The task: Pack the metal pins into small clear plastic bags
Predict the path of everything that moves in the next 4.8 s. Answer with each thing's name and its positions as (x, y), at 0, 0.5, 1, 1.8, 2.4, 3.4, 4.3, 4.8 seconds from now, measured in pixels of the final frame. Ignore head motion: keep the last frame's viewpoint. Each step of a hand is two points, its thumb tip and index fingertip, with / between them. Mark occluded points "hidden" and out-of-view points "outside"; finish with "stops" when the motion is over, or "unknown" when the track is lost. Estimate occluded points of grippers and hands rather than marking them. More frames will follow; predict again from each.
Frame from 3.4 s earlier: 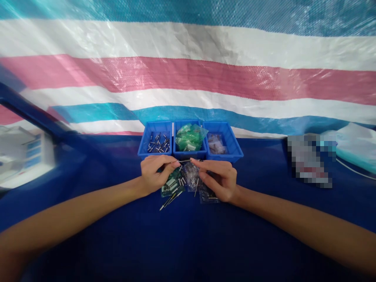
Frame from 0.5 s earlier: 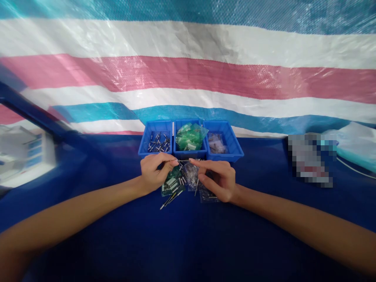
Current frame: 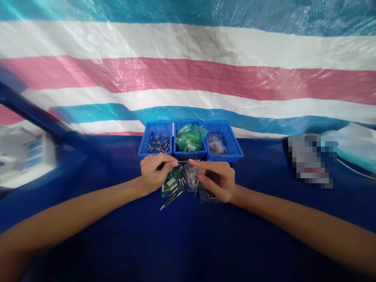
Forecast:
right hand: (201, 176)/(190, 161) (197, 183)/(183, 183) (206, 171)/(193, 163) (204, 171)/(193, 165) (203, 171)/(193, 168) stops

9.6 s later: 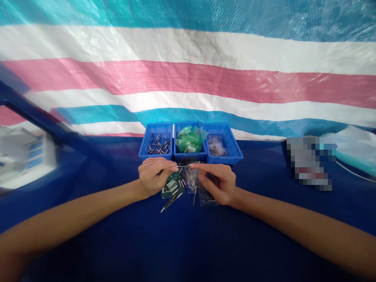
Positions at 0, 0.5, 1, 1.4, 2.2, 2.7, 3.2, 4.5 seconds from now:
right hand: (202, 176)/(190, 169) (202, 177)/(189, 169) (202, 178)/(189, 168) (199, 183)/(183, 180) (204, 175)/(192, 171) (204, 177)/(191, 170) (200, 186)/(184, 184) (203, 175)/(194, 176)

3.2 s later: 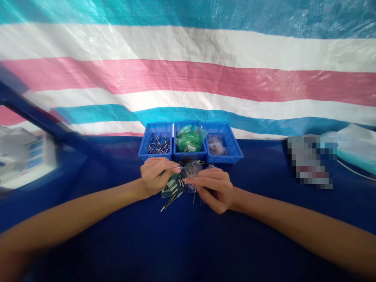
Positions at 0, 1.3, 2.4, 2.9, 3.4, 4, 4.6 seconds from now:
left hand: (179, 165)/(178, 169) (179, 166)/(180, 171) (181, 169)/(179, 172) (180, 168)/(179, 172) (179, 169)/(181, 174) (180, 171)/(181, 175) (184, 171)/(180, 174)
right hand: (200, 184)/(184, 183) (203, 174)/(194, 175) (203, 173)/(193, 174) (202, 173)/(194, 175) (201, 174)/(195, 177) (201, 174)/(194, 178) (202, 172)/(193, 172)

